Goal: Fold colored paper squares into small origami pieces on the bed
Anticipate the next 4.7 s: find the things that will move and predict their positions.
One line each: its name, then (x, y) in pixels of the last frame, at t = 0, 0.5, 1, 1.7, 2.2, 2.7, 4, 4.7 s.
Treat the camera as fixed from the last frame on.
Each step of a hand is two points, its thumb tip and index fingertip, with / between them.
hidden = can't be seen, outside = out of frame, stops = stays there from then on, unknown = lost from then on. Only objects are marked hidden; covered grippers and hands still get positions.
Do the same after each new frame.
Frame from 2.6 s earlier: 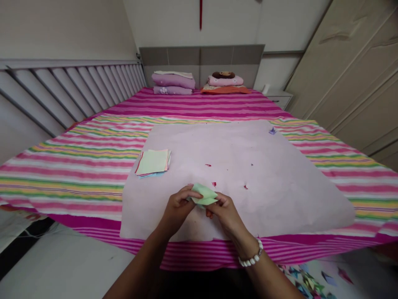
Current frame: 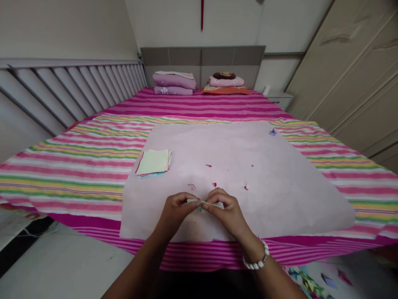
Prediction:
light green folded origami piece: (203, 203) (200, 198) (198, 195) (206, 207) (206, 198) (203, 197) stops
left hand: (201, 202)/(201, 204) (207, 207)/(204, 199) (197, 198)/(190, 201) (201, 208)/(193, 209) (202, 200)/(199, 196) (201, 199)/(202, 191) (196, 188)/(196, 188) (201, 198)/(202, 197)
right hand: (203, 204)/(206, 207) (206, 199)/(208, 203) (205, 204)/(216, 212) (208, 199)/(208, 205) (205, 198)/(208, 204) (208, 198)/(203, 200) (205, 200)/(210, 204) (204, 202)/(207, 204)

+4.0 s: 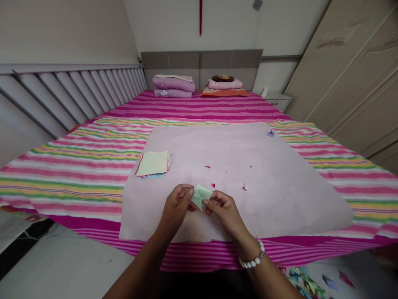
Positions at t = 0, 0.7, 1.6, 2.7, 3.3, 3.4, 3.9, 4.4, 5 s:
light green folded origami piece: (201, 196) (200, 197) (202, 201) (202, 199) (202, 201) (201, 202) (198, 204) (200, 199) (205, 210)
left hand: (195, 188)/(194, 189) (199, 199)/(200, 198) (200, 201)/(202, 197) (200, 205)/(199, 200) (198, 202)/(200, 202) (199, 203)/(200, 203) (194, 195)/(197, 201) (200, 203)/(201, 207) (201, 208)/(202, 213)

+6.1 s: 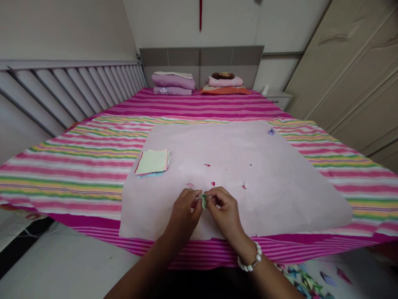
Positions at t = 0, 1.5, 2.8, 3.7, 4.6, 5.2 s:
left hand: (200, 199)/(204, 193) (201, 197)/(200, 195) (201, 204)/(199, 202) (204, 203)/(200, 201) (199, 205)/(200, 196) (199, 203)/(199, 204)
right hand: (207, 198)/(204, 198) (198, 205)/(201, 214) (202, 204)/(204, 199) (206, 203)/(204, 201) (203, 204)/(203, 197) (204, 202)/(202, 206)

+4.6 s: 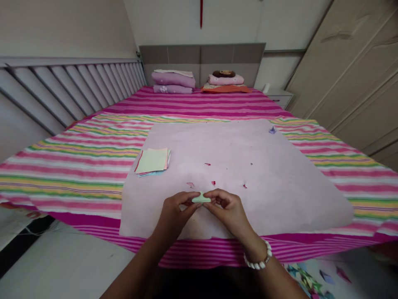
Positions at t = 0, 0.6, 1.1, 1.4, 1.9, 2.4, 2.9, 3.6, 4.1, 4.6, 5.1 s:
light green folded origami piece: (201, 199) (200, 201) (201, 203) (200, 201) (203, 195) (204, 197) (204, 186) (203, 183) stops
left hand: (200, 204)/(201, 195) (200, 202)/(200, 204) (200, 198)/(198, 203) (198, 194)/(196, 204) (196, 197)/(196, 195) (198, 198)/(203, 198) (200, 187)/(203, 187) (200, 185)/(200, 185) (196, 186)/(198, 183) (197, 189)/(202, 185) (199, 189)/(203, 185)
right hand: (204, 203)/(204, 196) (205, 201)/(203, 205) (204, 202)/(209, 205) (205, 196)/(206, 199) (208, 195)/(211, 192) (208, 194)/(209, 194) (206, 187)/(206, 185) (207, 186)/(205, 187) (207, 188)/(205, 188) stops

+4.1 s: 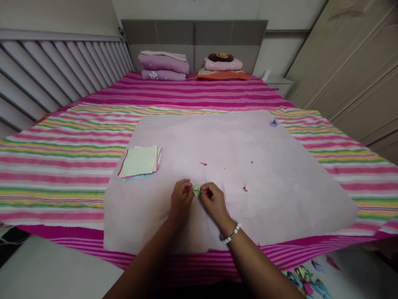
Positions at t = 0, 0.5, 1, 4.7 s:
light green folded origami piece: (197, 191) (197, 191) (197, 191) (263, 123)
right hand: (203, 192)/(201, 192) (204, 193)/(199, 193) (204, 194)/(199, 193) (205, 167)/(201, 163)

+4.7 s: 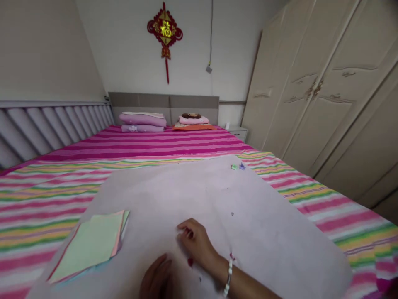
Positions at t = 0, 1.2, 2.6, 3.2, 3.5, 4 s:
light green paper square: (90, 244) (91, 242) outside outside outside outside
left hand: (167, 275)/(170, 262) (105, 261)/(105, 244) (119, 296)/(130, 283) outside outside outside/(143, 273)
right hand: (184, 233)/(178, 228) (160, 281)/(154, 274) outside outside outside outside/(184, 297)

